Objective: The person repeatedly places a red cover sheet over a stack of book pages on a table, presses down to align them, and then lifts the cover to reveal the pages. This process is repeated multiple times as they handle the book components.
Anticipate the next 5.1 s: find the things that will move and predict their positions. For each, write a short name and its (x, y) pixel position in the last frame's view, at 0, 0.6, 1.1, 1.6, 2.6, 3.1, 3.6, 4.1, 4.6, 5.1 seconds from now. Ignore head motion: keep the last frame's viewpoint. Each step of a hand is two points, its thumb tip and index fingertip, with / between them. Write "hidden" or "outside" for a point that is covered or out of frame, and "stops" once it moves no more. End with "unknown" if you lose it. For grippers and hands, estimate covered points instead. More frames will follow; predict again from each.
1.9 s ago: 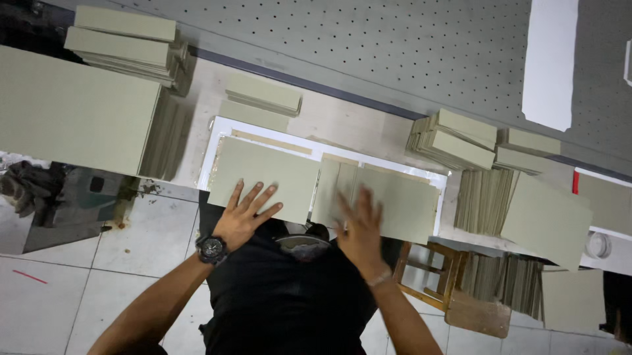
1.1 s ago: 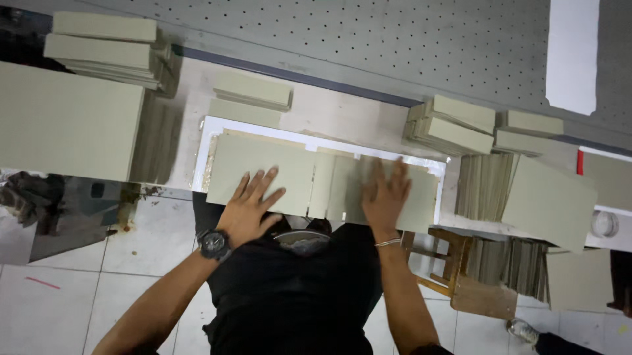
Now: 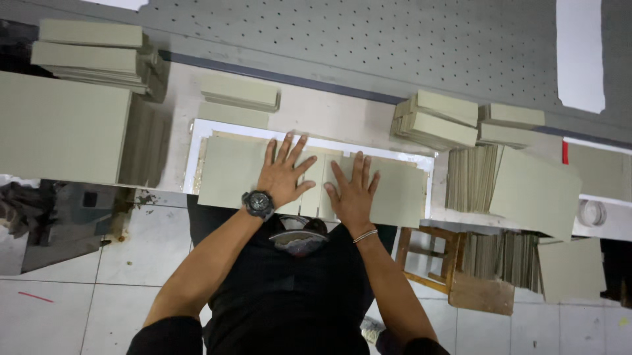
large grey cardboard panel: (249, 174) (252, 173) (219, 163) (219, 163) (219, 163) (219, 163) (219, 163) hidden hidden hidden
red cover sheet with white back: (117, 4) (117, 4) (117, 4) (117, 4) outside (295, 94) (368, 183) (316, 192) stops
left hand: (315, 185)/(316, 159) (288, 159)/(286, 137) (277, 152)/(273, 134) (275, 150)/(267, 130) (263, 148)/(263, 130) (307, 127)/(276, 127) (238, 168)/(217, 160) (207, 165)/(211, 144) (212, 163)/(214, 143) (205, 163)/(206, 143)
right hand: (326, 183)/(333, 162) (356, 180)/(371, 156) (348, 157)/(365, 133) (219, 58)/(222, 15) outside unknown

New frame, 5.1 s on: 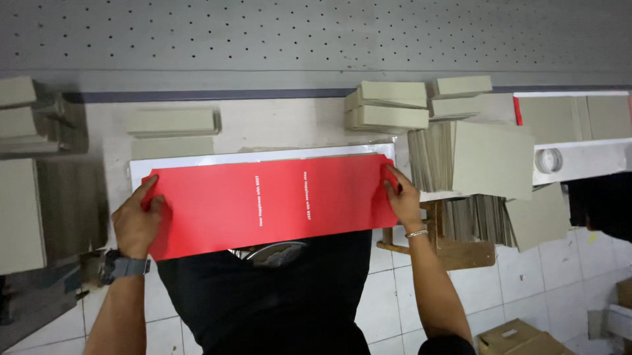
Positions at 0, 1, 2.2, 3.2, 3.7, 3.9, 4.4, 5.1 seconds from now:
large grey cardboard panel: hidden hidden hidden hidden (139, 220) (89, 78) (343, 62) (343, 62)
large grey cardboard panel: hidden hidden hidden hidden (395, 187) (410, 77) (462, 26) (462, 26)
narrow grey cardboard strip: hidden hidden hidden hidden (270, 190) (261, 76) (401, 44) (401, 44)
narrow grey cardboard strip: hidden hidden hidden hidden (301, 187) (300, 77) (418, 38) (418, 38)
red cover sheet with white back: (281, 200) (281, 200) (279, 209) (281, 206) (286, 188) (279, 76) (409, 42) (409, 42)
left hand: (158, 198)/(154, 177) (168, 194)/(155, 178) (182, 193)/(156, 178) (179, 245)/(183, 217) (76, 175)/(65, 153) (54, 15)/outside (189, 164)/(188, 152) (164, 148)/(165, 145)
right hand: (384, 179)/(385, 164) (383, 177)/(399, 156) (259, 191)/(276, 162) (373, 215)/(367, 195) (448, 163)/(466, 127) (475, 39)/(509, 7) (381, 121)/(387, 97) (366, 149)/(376, 131)

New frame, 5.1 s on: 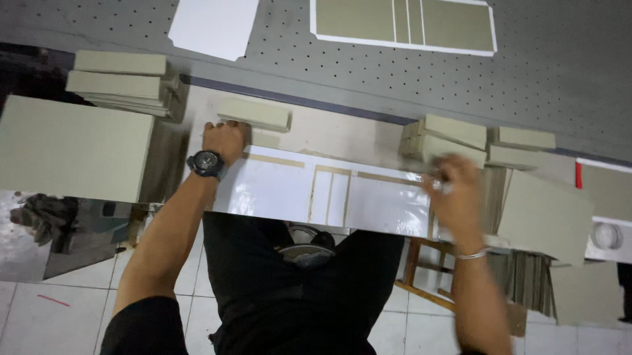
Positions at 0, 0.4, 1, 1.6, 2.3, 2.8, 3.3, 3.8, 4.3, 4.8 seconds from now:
narrow grey cardboard strip: (439, 170) (338, 209) stops
narrow grey cardboard strip: (255, 110) (255, 110) (255, 110) (260, 112) (308, 199) (319, 210) (322, 205) stops
large grey cardboard panel: (545, 215) (545, 215) (545, 215) (545, 215) (545, 215) (545, 215) (545, 215) (545, 215) (548, 217) (448, 232)
large grey cardboard panel: (73, 149) (73, 149) (73, 149) (73, 149) (73, 149) (73, 149) (73, 149) (73, 149) (73, 149) (109, 161)
left hand: (239, 136)/(240, 135) (247, 145)/(245, 139) (251, 134)/(244, 129) (253, 124)/(250, 92) (302, 195)/(301, 201) (315, 219)/(303, 216) (322, 228)/(320, 193) (324, 213)/(319, 187) unknown
right hand: (422, 176)/(435, 162) (346, 202)/(350, 201) (333, 201)/(341, 183) (331, 202)/(342, 183) (334, 203)/(344, 184) (323, 204)/(325, 186) (335, 199)/(340, 179) (338, 199)/(347, 178) (523, 258)/(541, 228) (451, 263)/(448, 249)

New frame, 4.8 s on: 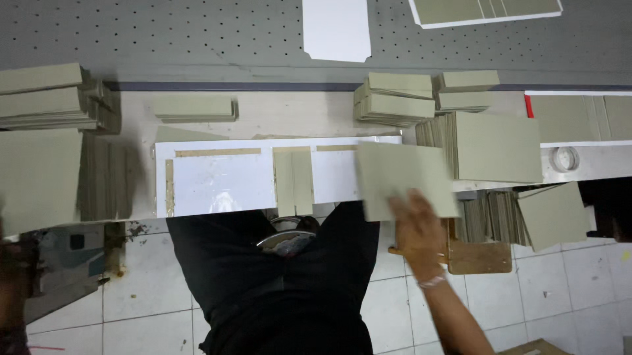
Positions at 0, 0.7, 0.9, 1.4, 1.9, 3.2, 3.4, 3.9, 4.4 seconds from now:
large grey cardboard panel: (406, 181) (354, 180) (354, 180) (352, 176) (351, 176) (354, 176) (351, 173) (344, 170) (344, 170)
large grey cardboard panel: (38, 180) (210, 190) (214, 192) (220, 185) (219, 185) (227, 185) (226, 186) stops
left hand: (14, 231)/(7, 212) (217, 226)/(241, 216) (227, 225)/(247, 214) (237, 218)/(253, 207) (237, 216)/(251, 204) (266, 167)/(257, 139) (266, 167)/(258, 140) (261, 164)/(251, 140) (254, 168)/(243, 143)
right hand: (415, 211)/(410, 197) (347, 204)/(333, 195) (347, 206)/(336, 197) (317, 205)/(310, 187) (264, 187)/(266, 164) (321, 179)/(341, 151) (305, 184)/(311, 159) (251, 129)/(256, 97) (134, 67)/(124, 32)

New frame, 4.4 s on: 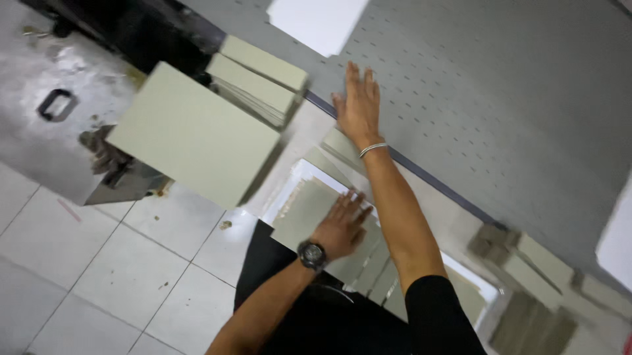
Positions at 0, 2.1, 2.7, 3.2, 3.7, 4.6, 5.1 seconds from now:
red cover sheet with white back: (318, 22) (416, 302) (386, 282) (387, 277) (392, 275) (394, 279) (387, 274)
left hand: (363, 232)/(371, 207) (302, 208)/(294, 194) (294, 193)/(305, 177) (291, 191)/(301, 176) (296, 194)/(303, 177) (312, 203)/(309, 181) (317, 208)/(308, 181)
right hand: (336, 94)/(351, 65) outside outside/(507, 330) (476, 332)/(487, 312) (473, 322)/(483, 303) (446, 286)/(477, 287) (344, 241)/(367, 223)

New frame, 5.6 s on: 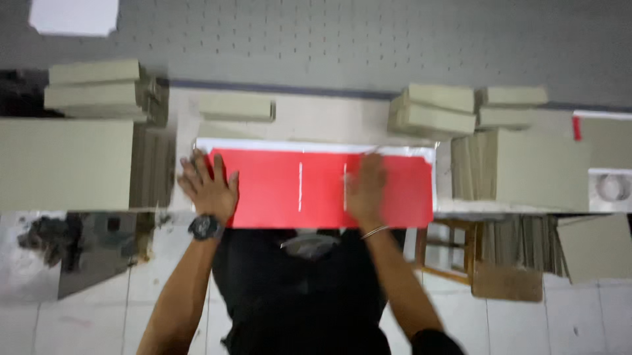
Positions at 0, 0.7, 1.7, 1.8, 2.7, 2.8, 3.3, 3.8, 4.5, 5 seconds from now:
narrow grey cardboard strip: hidden hidden (357, 139) (375, 84) (386, 24) stops
narrow grey cardboard strip: hidden hidden (330, 137) (347, 82) (371, 24) stops
large grey cardboard panel: hidden hidden (434, 148) (455, 94) (435, 26) stops
large grey cardboard panel: hidden hidden (241, 129) (257, 69) (314, 16) stops
red cover sheet with white back: (322, 188) (322, 190) (343, 138) (360, 84) (379, 25) stops
narrow grey cardboard strip: hidden (237, 108) hidden hidden (241, 108) (242, 106) (303, 172) (312, 196) (313, 188) (314, 189)
narrow grey cardboard strip: hidden hidden hidden hidden hidden hidden (314, 182) (324, 192) (332, 194) (331, 190)
left hand: (239, 172)/(217, 156) (236, 173)/(213, 153) (186, 107)/(181, 82) (200, 32)/outside (241, 119)/(237, 101) (240, 118)/(238, 97) (297, 167)/(305, 156) (309, 214)/(309, 183) (313, 225)/(312, 188) (312, 223)/(312, 186)
right hand: (346, 176)/(365, 155) (298, 184)/(318, 154) (486, 141)/(495, 116) (516, 73)/(529, 42) (374, 147)/(375, 132) (375, 154)/(376, 140) (328, 190)/(333, 174) (319, 208)/(321, 217) (332, 208)/(333, 217) (330, 203)/(330, 217)

